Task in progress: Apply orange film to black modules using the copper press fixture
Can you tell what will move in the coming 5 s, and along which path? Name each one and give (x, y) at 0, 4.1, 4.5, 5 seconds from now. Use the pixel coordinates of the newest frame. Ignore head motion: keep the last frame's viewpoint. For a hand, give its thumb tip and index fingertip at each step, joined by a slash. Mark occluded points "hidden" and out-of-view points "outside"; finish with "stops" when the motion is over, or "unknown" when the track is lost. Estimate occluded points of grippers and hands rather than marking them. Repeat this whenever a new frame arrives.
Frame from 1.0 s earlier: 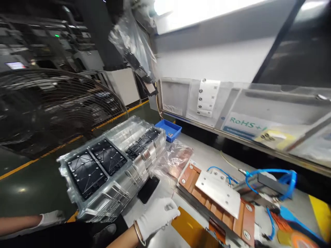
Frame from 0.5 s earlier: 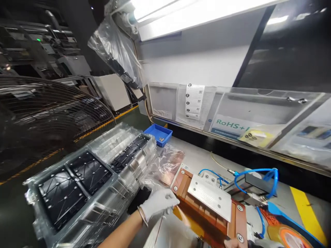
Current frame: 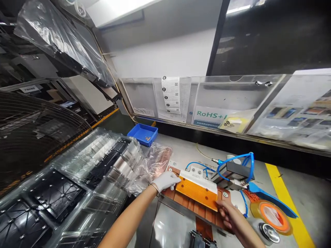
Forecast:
left hand: (180, 179)/(176, 184) (208, 218)/(209, 200) (190, 198)/(187, 181) (180, 191)/(177, 193)

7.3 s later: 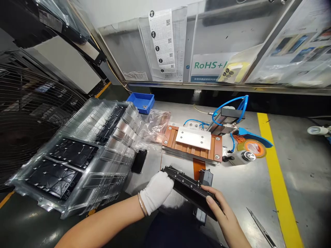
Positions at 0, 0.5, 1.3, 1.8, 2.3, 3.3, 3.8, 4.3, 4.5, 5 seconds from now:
black module: (189, 190) (176, 188) (193, 196) (181, 192) (175, 192) (120, 176) (91, 120) (90, 118) (92, 120) (92, 120)
right hand: (207, 194)/(201, 187) (193, 195)/(188, 188) (219, 197)/(206, 192) unknown

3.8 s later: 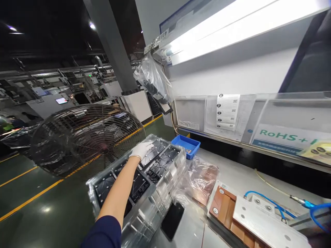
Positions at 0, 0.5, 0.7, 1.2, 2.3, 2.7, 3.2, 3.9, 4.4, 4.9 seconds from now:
left hand: (154, 145)/(153, 143) (165, 150)/(163, 142) (185, 247)/(195, 226) outside outside outside outside outside outside (204, 246)/(198, 225)

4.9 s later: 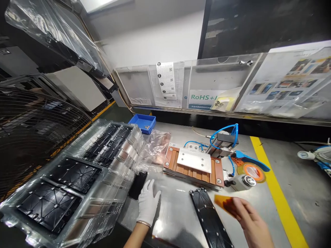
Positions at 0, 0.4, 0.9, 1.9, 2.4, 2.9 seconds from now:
orange film sheet: (228, 205) (198, 219) (195, 191) (194, 162) stops
left hand: (160, 191)/(156, 181) (194, 210)/(194, 214) (181, 180)/(180, 185) (181, 154)/(177, 157) (180, 153)/(176, 155) (171, 165)/(169, 169)
right hand: (232, 199)/(229, 200) (195, 205)/(196, 209) (223, 174)/(218, 174) (208, 159)/(213, 165) (207, 159)/(212, 164) (225, 202)/(227, 205)

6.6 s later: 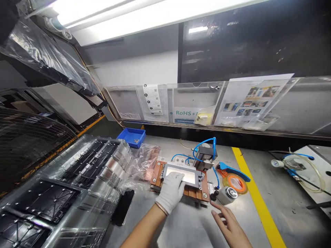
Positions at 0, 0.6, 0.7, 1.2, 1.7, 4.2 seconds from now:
black module: (182, 176) (181, 175) (182, 176) (182, 209) (179, 235) (182, 243)
left hand: (185, 187)/(185, 178) (163, 173)/(162, 168) (165, 173)/(164, 174) (159, 196)/(158, 194) (150, 207)/(150, 200) unknown
right hand: (214, 212)/(210, 205) (207, 192)/(206, 187) (202, 185)/(201, 183) (207, 224)/(204, 218) (201, 246)/(192, 234) outside/(197, 232)

